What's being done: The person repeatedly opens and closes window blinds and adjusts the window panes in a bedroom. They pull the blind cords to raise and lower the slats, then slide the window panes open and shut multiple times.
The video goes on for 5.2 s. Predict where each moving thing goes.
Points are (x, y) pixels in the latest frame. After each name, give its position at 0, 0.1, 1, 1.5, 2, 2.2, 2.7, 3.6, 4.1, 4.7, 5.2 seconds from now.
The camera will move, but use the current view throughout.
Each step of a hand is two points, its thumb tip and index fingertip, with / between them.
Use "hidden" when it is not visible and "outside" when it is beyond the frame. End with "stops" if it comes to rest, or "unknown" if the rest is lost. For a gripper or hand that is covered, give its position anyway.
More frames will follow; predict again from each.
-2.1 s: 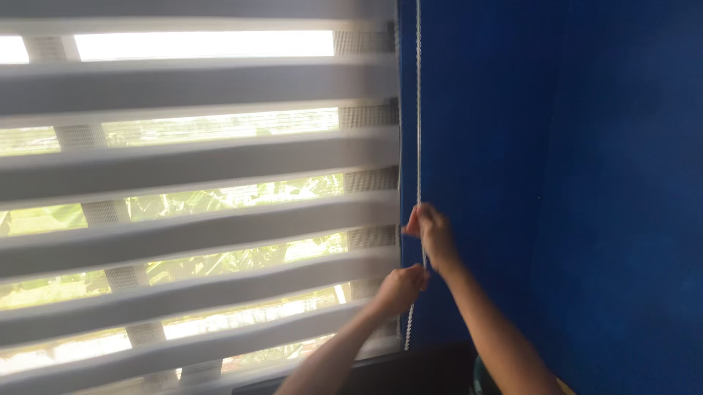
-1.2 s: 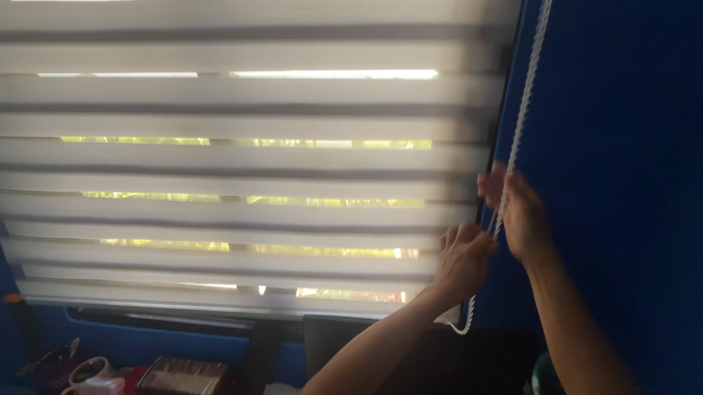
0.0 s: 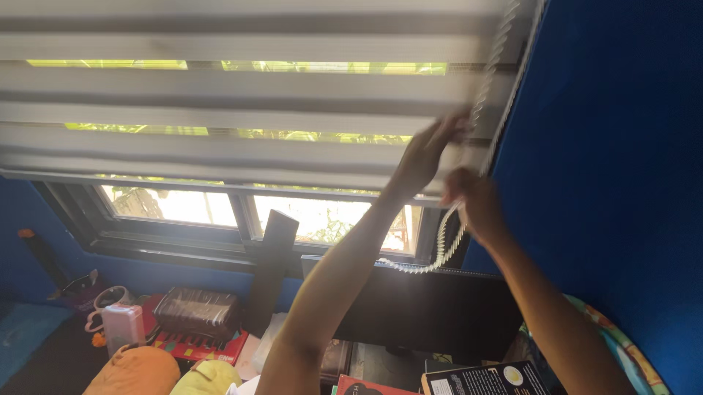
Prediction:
striped zebra roller blind: (253, 93) (256, 91) (233, 48) (251, 11) outside hidden hidden hidden hidden hidden hidden
white beaded blind cord: (467, 165) (463, 151) (438, 141) (481, 130) (468, 147) (461, 145) (465, 153) (476, 143) (466, 122) (471, 139) (481, 248)
left hand: (452, 130)/(464, 118) (469, 102)/(477, 101) (445, 105)/(452, 97) (439, 160)/(446, 148) (447, 187)/(456, 183) (431, 206)/(447, 201) (444, 193)/(448, 187) (431, 226)/(443, 225) (462, 112)/(474, 105) (458, 209)/(460, 201) (331, 166)/(323, 153)
right hand: (451, 178)/(451, 197) (432, 204)/(427, 214) (418, 191)/(411, 199) (468, 143)/(466, 147) (486, 117)/(471, 110) (462, 139)/(452, 147) (462, 158)/(449, 157) (492, 106)/(476, 105) (434, 182)/(430, 187) (466, 145)/(454, 149) (393, 178)/(394, 140)

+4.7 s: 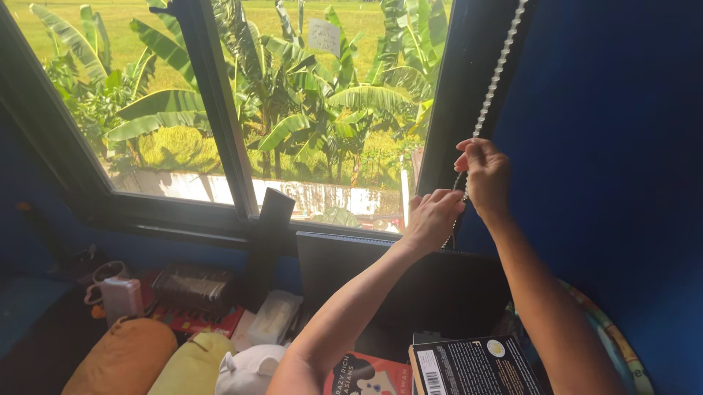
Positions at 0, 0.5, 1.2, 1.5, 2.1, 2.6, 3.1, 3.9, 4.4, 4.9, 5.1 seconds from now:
white beaded blind cord: (476, 137) (478, 242) stops
long flat black board: (265, 250) (265, 250) (265, 250) (265, 250) (265, 250) (265, 250) (278, 249) (280, 257) (328, 290) (247, 313) (231, 321)
left hand: (460, 206)/(463, 199) (335, 161)/(328, 149) (240, 43)/(229, 17) (253, 27)/(255, 21) (251, 124)/(262, 94) (282, 164)/(267, 150) (290, 205)/(270, 197) (313, 324)/(285, 270) (293, 355)/(292, 350) (230, 328)/(228, 332) (216, 328)/(215, 329)
right hand: (470, 143)/(459, 147) (397, 174)/(400, 135) (291, 158)/(280, 125) (284, 132)/(270, 101) (291, 121)/(268, 94) (274, 160)/(261, 125) (338, 224)/(338, 209) (327, 242)/(323, 230) (419, 263)/(416, 254) (385, 324)/(389, 311) (365, 346)/(373, 334)

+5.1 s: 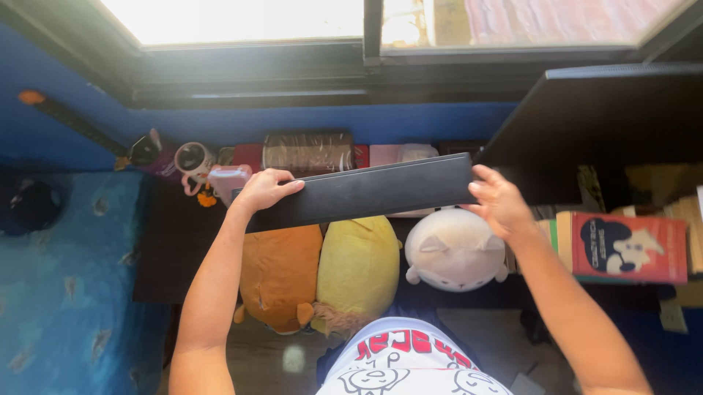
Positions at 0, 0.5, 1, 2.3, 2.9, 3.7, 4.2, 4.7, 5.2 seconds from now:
long flat black board: (362, 192) (360, 202) (470, 200) (570, 171) hidden hidden hidden hidden hidden
black-framed sliding window pane with sticky note: (522, 22) (522, 22) (522, 22) (522, 22) (522, 22) outside outside outside outside
left hand: (301, 184)/(294, 183) (324, 193)/(314, 195) (424, 199)/(408, 190) (482, 217)/(483, 210) outside outside outside outside outside
right hand: (476, 185)/(475, 169) (442, 210)/(450, 207) (454, 234)/(463, 219) (513, 197)/(520, 175) outside outside outside outside outside

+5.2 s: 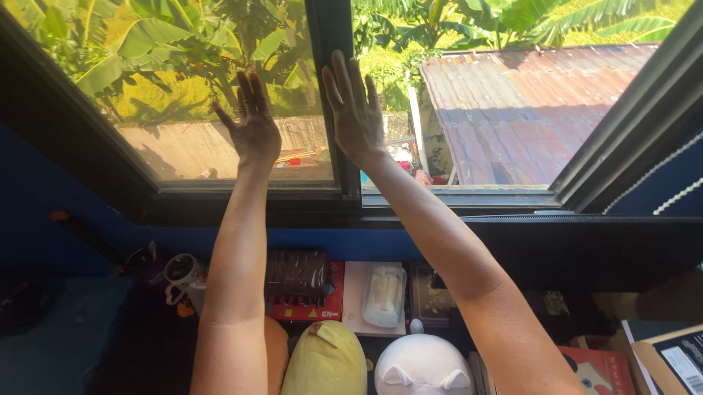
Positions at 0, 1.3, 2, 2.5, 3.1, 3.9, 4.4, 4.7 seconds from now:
black-framed sliding window pane with sticky note: (198, 82) (204, 59) (179, 49) (284, 56) (396, 46) (467, 40) (522, 46) (519, 42)
left hand: (254, 121)/(251, 73) (108, 87)/(65, 90) (94, 105)/(61, 102) (160, 112)/(136, 109) (238, 112)/(212, 108) (282, 110)/(253, 104) (297, 116)/(260, 101) (307, 112)/(274, 91)
right hand: (346, 106)/(330, 65) (348, 141)/(333, 131) (350, 149)/(339, 141) (434, 149)/(423, 142) (529, 141)/(521, 133) (575, 135)/(574, 137) outside outside

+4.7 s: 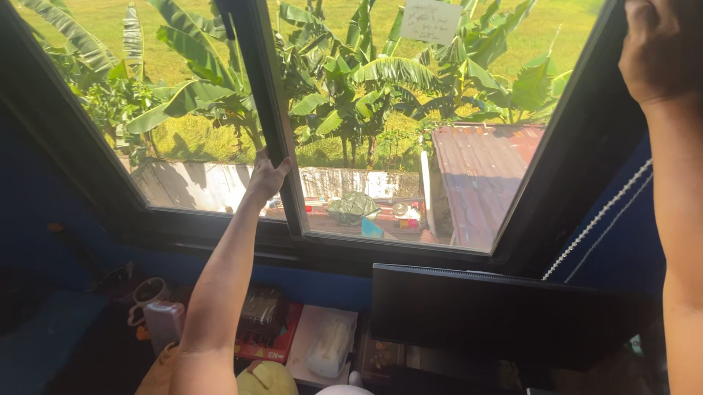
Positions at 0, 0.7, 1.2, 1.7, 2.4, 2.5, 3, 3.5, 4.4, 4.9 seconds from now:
black-framed sliding window pane with sticky note: (406, 110) (393, 106) (353, 115) stops
plain black-framed sliding window pane: (159, 104) (159, 104) (159, 104) (159, 104) (159, 104) (159, 104) (159, 104) (159, 67) (178, 69) (236, 86)
left hand: (290, 161)/(268, 144) (283, 174)/(262, 160) (259, 69)/(250, 60) (326, 64)/(316, 36) (205, 96)/(181, 79) (166, 90)/(141, 76) (141, 124)/(118, 84) (154, 130)/(119, 85) (128, 120)/(112, 79) (157, 138)/(120, 88)
right hand: (643, 38)/(637, 24) (601, 31)/(603, 37) (521, 45)/(535, 23) (342, 123)/(343, 120) (314, 129)/(308, 110) (283, 136)/(268, 113) (170, 98)/(144, 73) (140, 72)/(110, 34) (148, 63)/(130, 20) (214, 69)/(196, 24)

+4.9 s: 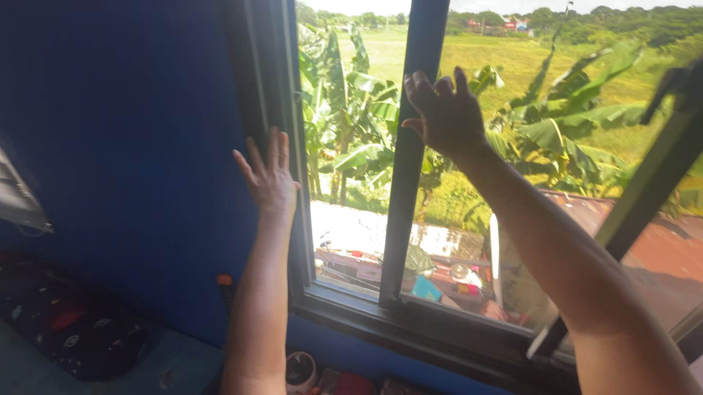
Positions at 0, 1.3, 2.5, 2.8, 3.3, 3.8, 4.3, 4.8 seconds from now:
plain black-framed sliding window pane: (544, 170) outside (595, 219) (548, 208) (489, 199) (436, 166) (434, 161) (436, 141)
left hand: (298, 188)/(283, 132) (528, 242)/(516, 225) (428, 215)/(427, 206) (384, 210)/(377, 188) (354, 204)/(357, 181) (307, 193)/(306, 166) (310, 190)/(307, 165) (392, 193)/(386, 156)
right hand: (405, 125)/(408, 75) (546, 270)/(539, 235) (566, 268)/(566, 259) (560, 267)/(565, 248) (560, 266)/(566, 244) (558, 266)/(564, 246) (564, 267)/(571, 244) (557, 130)/(595, 76)

